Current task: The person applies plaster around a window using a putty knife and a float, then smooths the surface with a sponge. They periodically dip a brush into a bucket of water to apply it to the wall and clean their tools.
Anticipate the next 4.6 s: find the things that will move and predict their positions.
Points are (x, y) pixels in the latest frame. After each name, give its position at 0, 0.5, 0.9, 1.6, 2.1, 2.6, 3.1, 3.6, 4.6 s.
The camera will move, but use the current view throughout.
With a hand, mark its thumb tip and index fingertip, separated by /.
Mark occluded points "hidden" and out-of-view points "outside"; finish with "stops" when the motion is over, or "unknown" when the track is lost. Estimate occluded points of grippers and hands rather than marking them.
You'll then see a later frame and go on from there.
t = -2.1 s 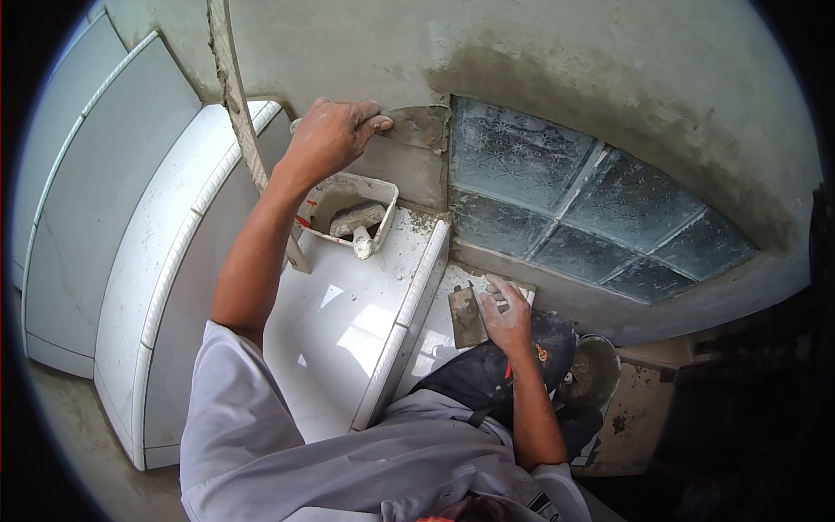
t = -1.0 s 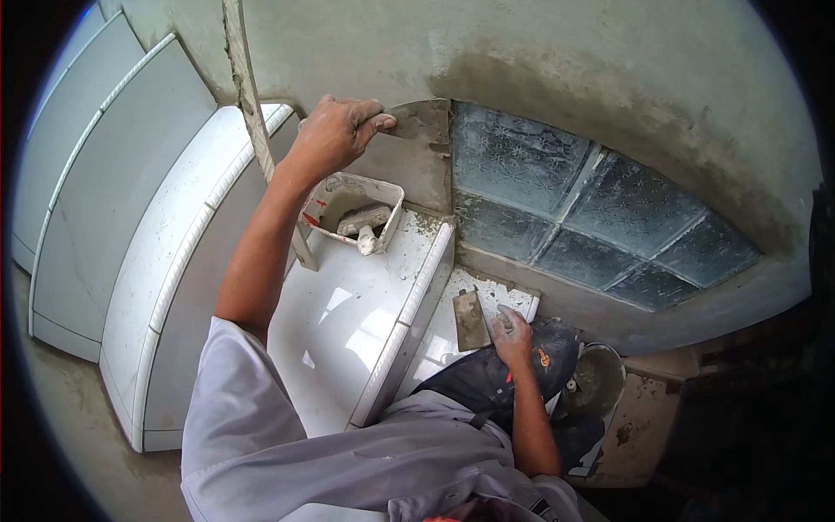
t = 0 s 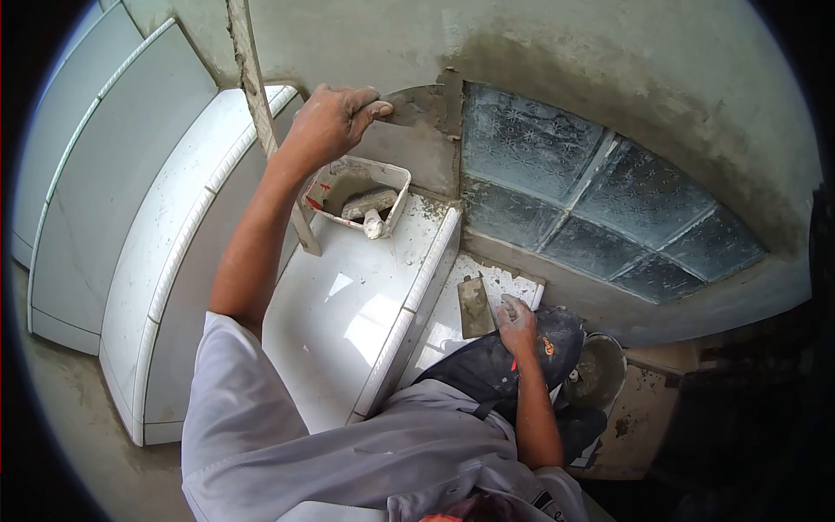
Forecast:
metal putty knife: (402, 106) (385, 99) (417, 105) (408, 142) (409, 148) (406, 146) (422, 144) (421, 142) (392, 109)
left hand: (385, 107)/(364, 109) (375, 98)/(357, 106) (397, 105)/(379, 108) (391, 141)/(378, 141) (395, 147)/(382, 151) (393, 146)/(380, 149) (408, 144)/(392, 147) (403, 140)/(391, 142) (371, 111)/(357, 122)

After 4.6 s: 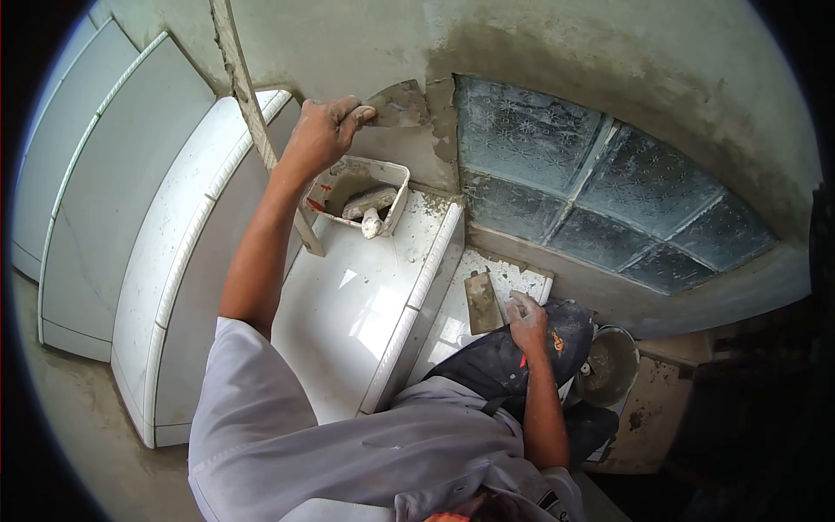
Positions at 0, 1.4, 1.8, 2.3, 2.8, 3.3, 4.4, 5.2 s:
metal putty knife: (385, 107) (618, 303) (596, 297) (600, 324) (606, 339) (623, 357) (626, 378) (617, 371)
small white plastic water tub: (357, 194) (357, 194) (357, 194) (364, 194) (414, 226) (543, 303) (528, 287) (519, 282)
white-handled paintbrush: (370, 210) (370, 210) (370, 210) (362, 208) (403, 253) (540, 331) (535, 305) (534, 299)
left hand: (364, 110)/(350, 122) (585, 317)/(597, 299) (351, 242)/(358, 249) (336, 208)/(352, 220) (375, 251)/(389, 257) (520, 324)/(526, 327) (511, 324)/(504, 337) (545, 367)/(534, 351)
right hand: (510, 306)/(513, 296) (519, 322)/(550, 281) (558, 319)/(565, 303) (569, 344)/(579, 332) (578, 357)/(585, 348) (592, 367)/(598, 362) (624, 380)/(627, 379) (617, 374)/(618, 372)

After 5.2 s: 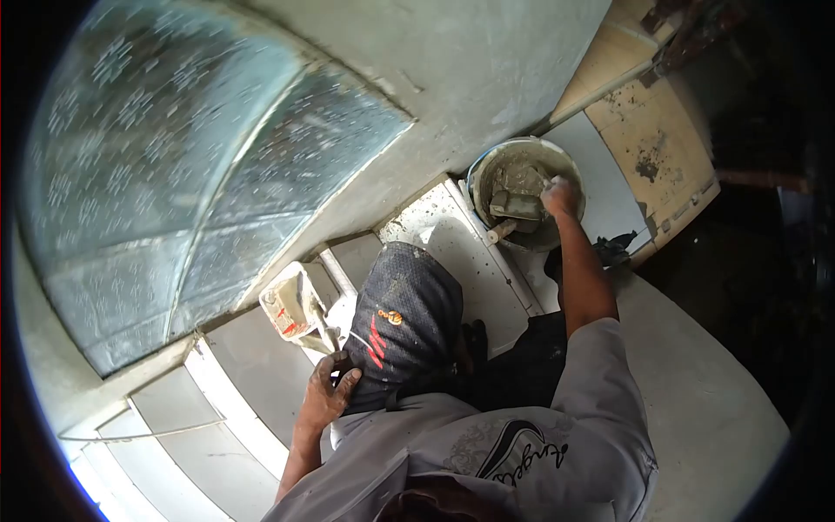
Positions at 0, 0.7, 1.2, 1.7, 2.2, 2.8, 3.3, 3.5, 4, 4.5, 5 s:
metal putty knife: (547, 185) (546, 226) (473, 321) (375, 370) (185, 393) (179, 364) (183, 363) (182, 356) (181, 359) (178, 363) (170, 366)
left hand: (358, 373)/(344, 360) (318, 417)/(316, 394) (486, 302)/(498, 287) (331, 397)/(358, 380) (194, 410)/(189, 396) (186, 375)/(182, 373) (189, 375)/(184, 371) (187, 367)/(182, 363) (187, 371)/(181, 367) (184, 375)/(179, 371) (175, 377)/(170, 373)
right hand: (548, 189)/(550, 184) (545, 243)/(549, 219) (470, 357)/(484, 343) (391, 373)/(386, 309) (207, 395)/(202, 385) (281, 360)/(276, 347) (301, 358)/(299, 343) (302, 355)/(301, 340) stops

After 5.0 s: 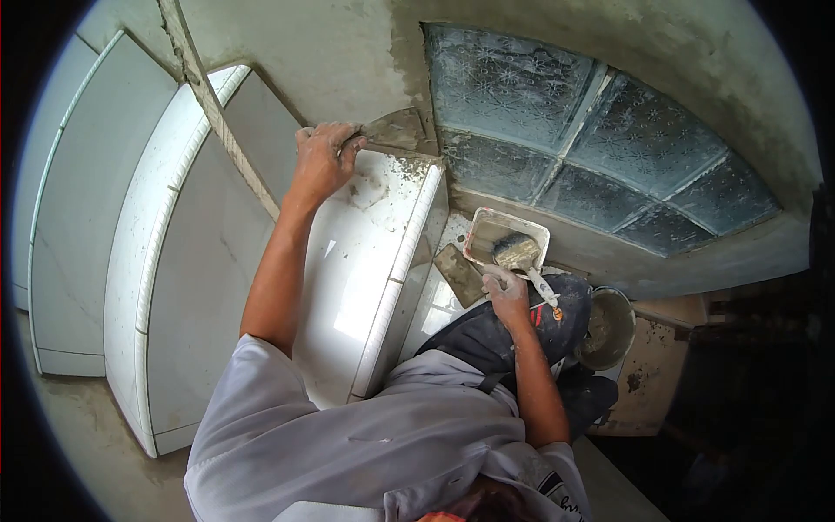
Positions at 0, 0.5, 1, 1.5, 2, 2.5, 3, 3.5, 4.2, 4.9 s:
metal putty knife: (376, 132) (368, 131) (367, 159) (402, 190) (393, 161) (341, 90) (375, 168) (478, 246) (490, 250) (477, 251)
left hand: (358, 143)/(357, 134) (350, 141)/(349, 132) (361, 174)/(356, 181) (392, 170)/(427, 186) (385, 146)/(421, 159) (330, 65)/(385, 80) (358, 146)/(405, 162) (475, 226)/(491, 251) (494, 253)/(491, 266) (486, 264)/(483, 272)
right hand: (485, 279)/(485, 269) (487, 279)/(486, 270) (491, 278)/(488, 270) (495, 280)/(493, 270) (494, 278)/(491, 270) (492, 278)/(490, 270) (493, 281)/(491, 271) (543, 277)/(554, 263) (531, 294)/(531, 286) (529, 275)/(531, 266)

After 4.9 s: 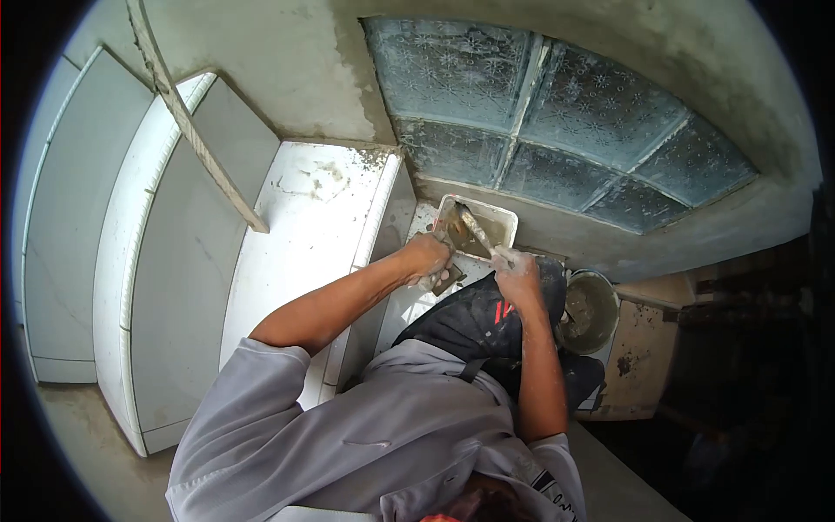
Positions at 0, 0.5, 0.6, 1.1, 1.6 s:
metal putty knife: (441, 236) (438, 235) (442, 240) (463, 219) (451, 115)
left hand: (450, 248)/(448, 257) (435, 250)/(446, 256) (447, 247)/(459, 253) (420, 201)/(426, 199) (419, 194)/(427, 189)
right hand: (496, 258)/(497, 249) (469, 276)/(465, 245) (448, 276)/(442, 240) (452, 229)/(465, 219) (445, 132)/(447, 113)

